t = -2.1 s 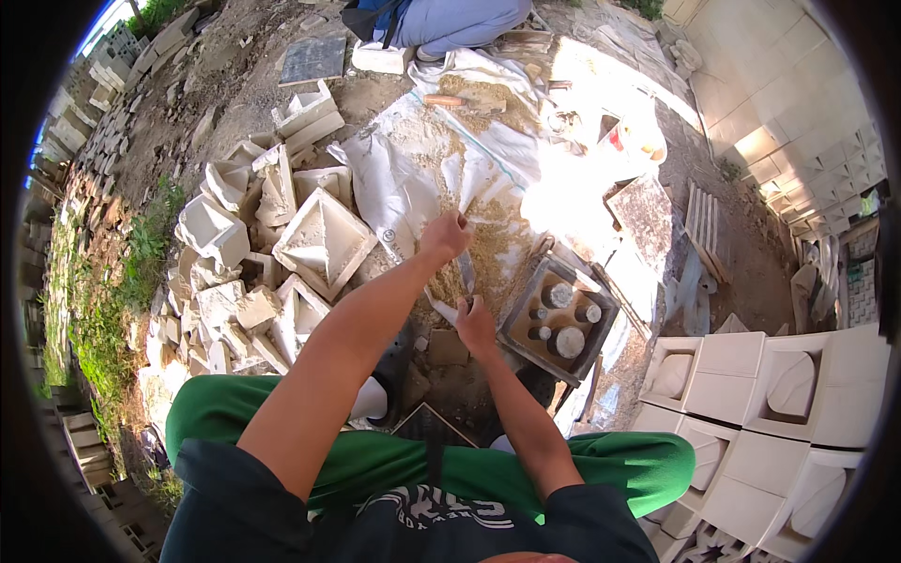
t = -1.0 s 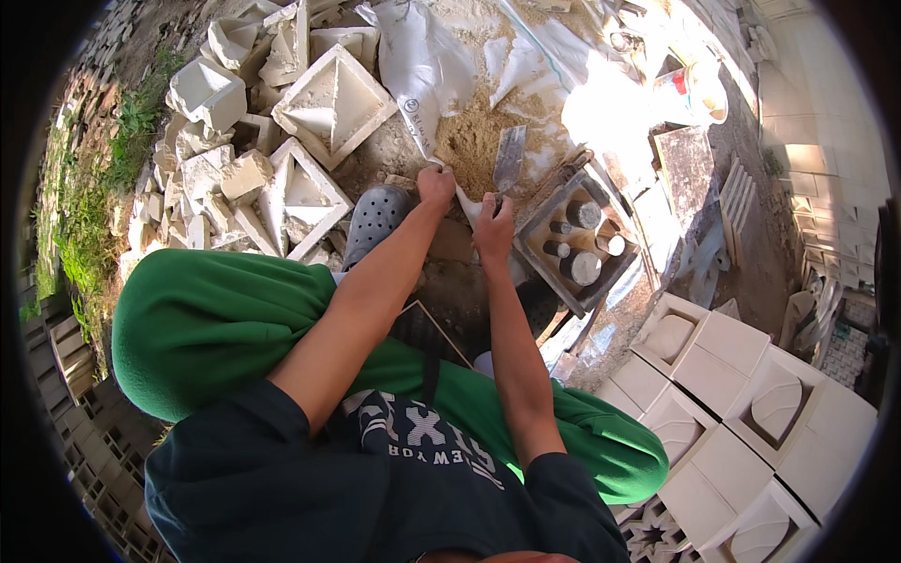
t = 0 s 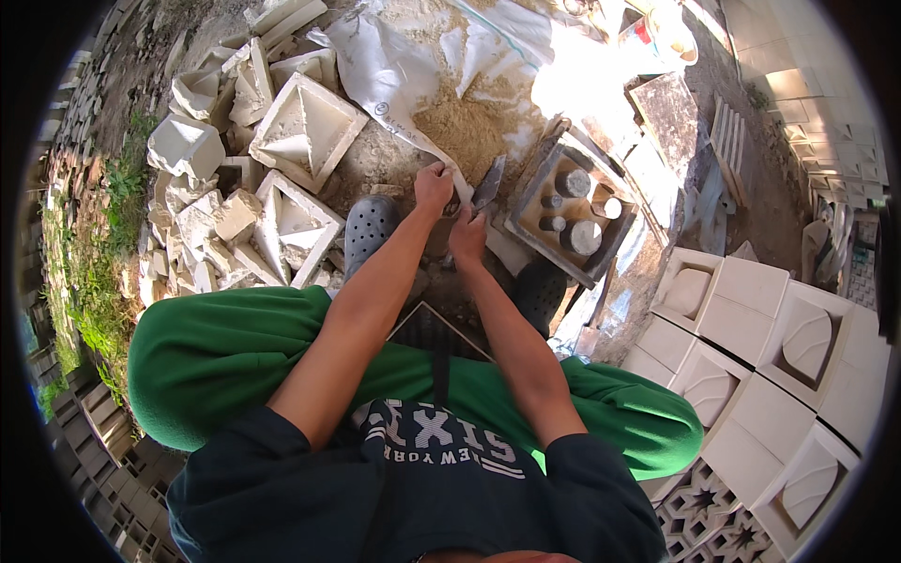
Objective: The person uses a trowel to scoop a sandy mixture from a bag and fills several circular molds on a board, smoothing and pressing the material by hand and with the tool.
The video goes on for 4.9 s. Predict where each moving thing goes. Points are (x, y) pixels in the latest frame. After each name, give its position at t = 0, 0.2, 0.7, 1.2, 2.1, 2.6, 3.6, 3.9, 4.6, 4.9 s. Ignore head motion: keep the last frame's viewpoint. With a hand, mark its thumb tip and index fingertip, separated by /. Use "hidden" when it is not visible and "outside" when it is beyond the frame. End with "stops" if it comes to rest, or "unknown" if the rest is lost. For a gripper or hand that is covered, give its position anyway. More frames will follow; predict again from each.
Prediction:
metal trowel: (487, 187) (481, 168) (463, 145) (443, 146) (457, 156) (467, 145) (506, 87) (482, 118) (510, 126) (518, 117)
left hand: (450, 170)/(450, 176) (439, 165)/(437, 169) (421, 148)/(423, 148) (415, 149)/(420, 152) (418, 159)/(424, 170) (426, 164)/(428, 179) (426, 167)/(431, 175) (420, 167)/(426, 176) (428, 162)/(433, 170) (423, 165)/(425, 171)
right hand: (470, 207)/(471, 217) (466, 194)/(475, 200) (458, 182)/(474, 176) (446, 183)/(460, 180) (451, 189)/(466, 181) (463, 176)/(477, 182) (509, 124)/(514, 124) (505, 144)/(509, 135) (505, 162)/(521, 149) (506, 148)/(522, 148)

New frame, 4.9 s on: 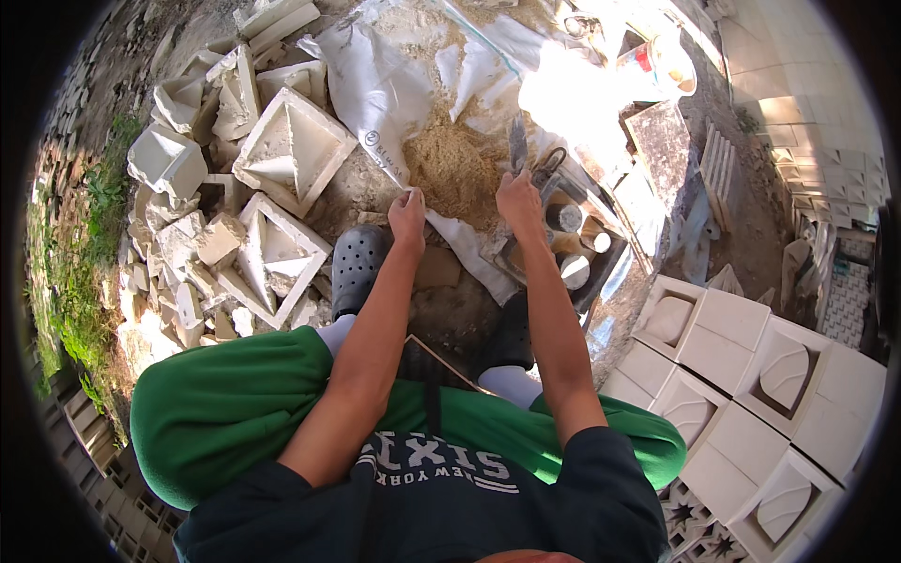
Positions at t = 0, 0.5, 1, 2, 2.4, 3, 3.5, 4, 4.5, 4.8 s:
metal trowel: (517, 146) (486, 145) (453, 160) (483, 199) (478, 154) (450, 167) (448, 169) (441, 170) stops
left hand: (415, 189)/(417, 194) (413, 180)/(407, 185) (407, 174)/(407, 175) (412, 175)/(414, 182) (406, 166)/(408, 178) (408, 173)/(407, 175) (409, 177)/(413, 180) (405, 175)/(409, 178) (402, 178)/(411, 181) (412, 188)/(419, 190)
right hand: (502, 178)/(518, 178) (482, 179)/(496, 176) (463, 202)/(474, 190) (461, 222)/(478, 219) (460, 202)/(480, 185) (447, 219)/(466, 196) (449, 229)/(461, 202) stops

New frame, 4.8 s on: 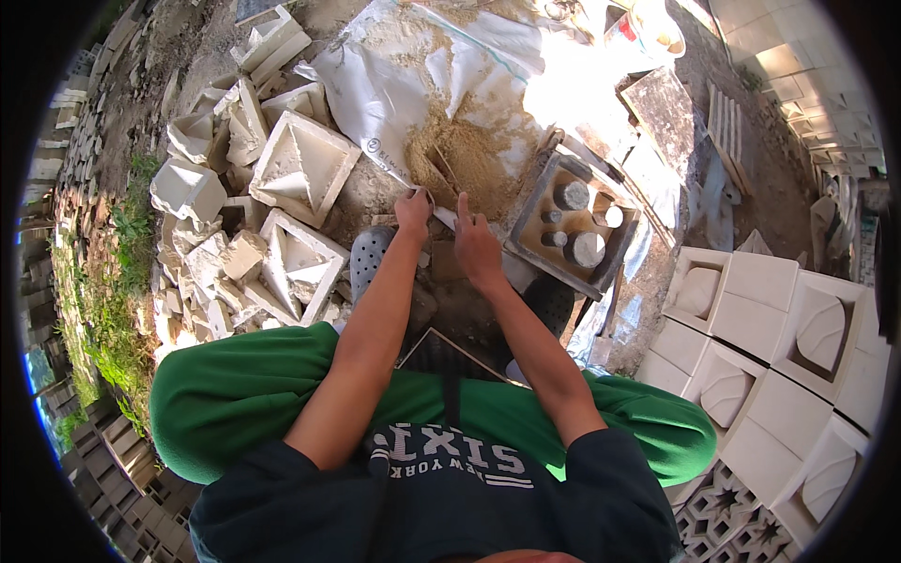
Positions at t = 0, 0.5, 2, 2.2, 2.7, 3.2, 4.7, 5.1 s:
metal trowel: (448, 170) (442, 171) (432, 192) (432, 195) (447, 196) (484, 179) (448, 179) (447, 177)
left hand: (421, 187)/(428, 189) (416, 190)/(424, 188) (416, 195)/(410, 191) (422, 195)/(421, 187) (412, 185)/(414, 179) (424, 180)/(428, 184) (432, 195)/(429, 195) (434, 198)/(432, 197)
right hand: (456, 226)/(464, 197) (454, 226)/(460, 199) (451, 242)/(452, 213) (460, 246)/(458, 216) (471, 249)/(466, 222) (477, 233)/(492, 208) (461, 235)/(467, 205) (459, 235)/(466, 206)

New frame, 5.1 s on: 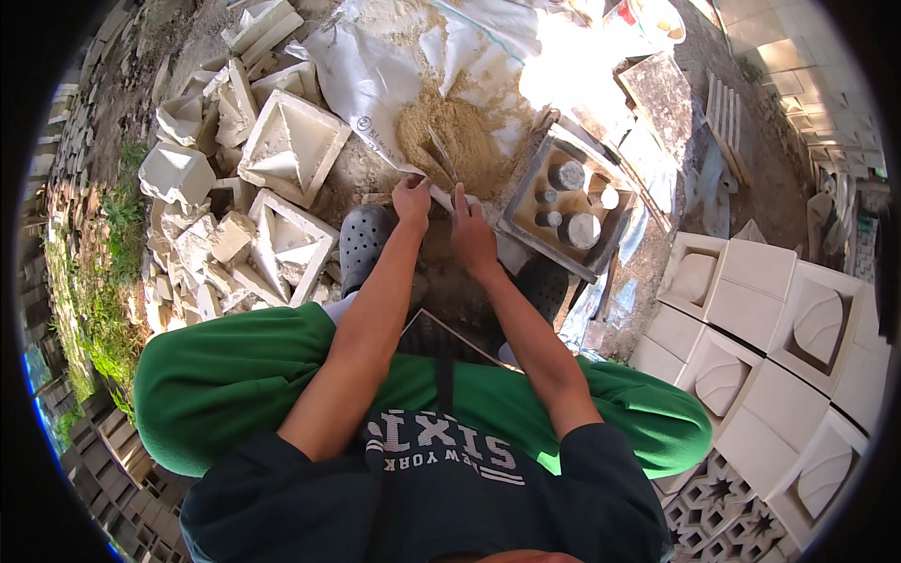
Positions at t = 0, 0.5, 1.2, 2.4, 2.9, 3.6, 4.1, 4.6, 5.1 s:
metal trowel: (443, 156) (437, 161) (515, 175) (445, 153) (437, 152) (431, 157) (431, 168) (427, 171) (487, 163)
left hand: (429, 178)/(427, 178) (430, 179)/(423, 173) (427, 174)/(417, 168) (430, 175)/(422, 169) (423, 173)/(420, 170) (412, 176)/(414, 167) (407, 171)/(411, 165) (402, 164)/(410, 161) (418, 159)/(417, 168)
right hand: (455, 215)/(462, 186) (454, 219)/(459, 190) (486, 205)/(509, 194) (458, 205)/(467, 177) (451, 210)/(457, 184) (447, 213)/(452, 187) (451, 219)/(451, 191) (456, 220)/(455, 193) (476, 209)/(489, 193)

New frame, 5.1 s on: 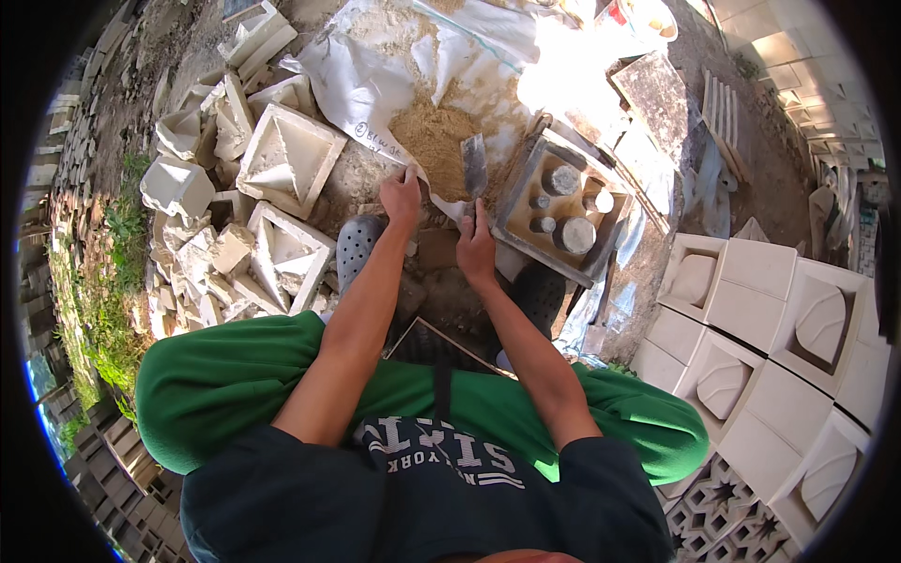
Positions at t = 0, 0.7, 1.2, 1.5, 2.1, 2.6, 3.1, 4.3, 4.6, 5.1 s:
metal trowel: (474, 169) (425, 92) (422, 129) (439, 135) (447, 137) (424, 153) (427, 166) (483, 192) (466, 165) (452, 164)
white woven sack: (422, 89) (405, 102) (403, 105) (407, 99) (400, 97) (409, 94) (413, 94) (425, 96) stops
left hand: (407, 169)/(406, 178) (376, 138)/(378, 150) (372, 137)/(379, 145) (374, 136)/(379, 144) (384, 153)/(386, 155) (398, 162)/(405, 161) (408, 174)/(409, 173) (414, 179)/(415, 178) (390, 170)/(385, 172) (387, 135)/(380, 131)
right hand: (466, 216)/(478, 199) (452, 122)/(451, 114) (461, 157)/(463, 149) (464, 166)/(463, 150) (463, 184)/(468, 157) (438, 198)/(448, 172) (436, 212)/(446, 184) (452, 227)/(474, 216) (446, 213)/(466, 193) (440, 210)/(460, 193)

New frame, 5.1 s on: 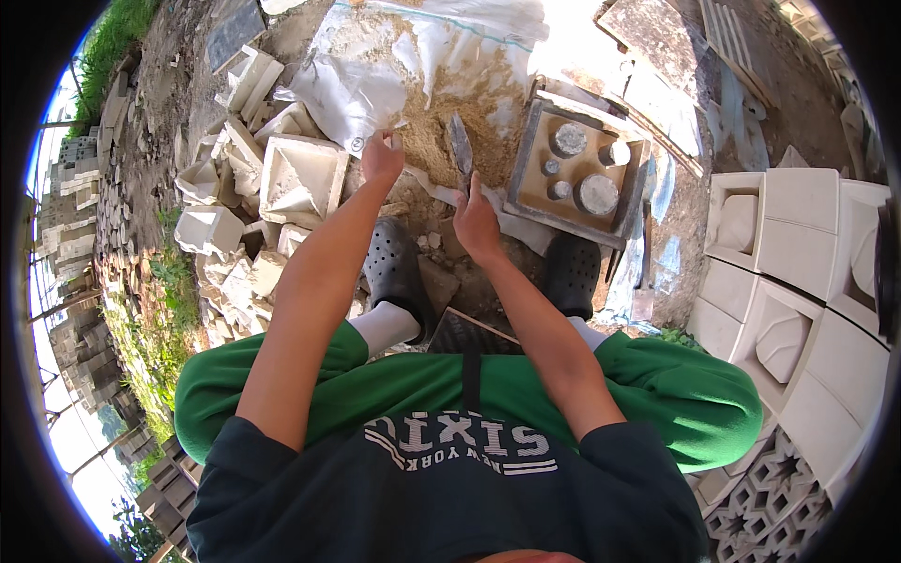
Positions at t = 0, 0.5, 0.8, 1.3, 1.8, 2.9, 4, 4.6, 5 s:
metal trowel: (462, 149) (480, 187) (464, 178) (459, 172) (448, 150) (580, 169) (576, 168) (650, 195) (627, 189)
left hand: (394, 135)/(388, 132) (424, 127)/(419, 115) (423, 125)/(424, 114) (427, 127)/(427, 115) (411, 120)/(414, 113) (545, 111)/(563, 111) (534, 111)/(539, 104) (567, 194)/(582, 169) (546, 212)/(558, 186)
right hand: (459, 197)/(476, 176) (480, 224)/(492, 217) (461, 202)/(473, 197) (451, 189)/(461, 186) (447, 182)/(456, 174) (569, 211)/(583, 201) (564, 221)/(584, 205) (633, 238)/(649, 228) (617, 242)/(631, 231)

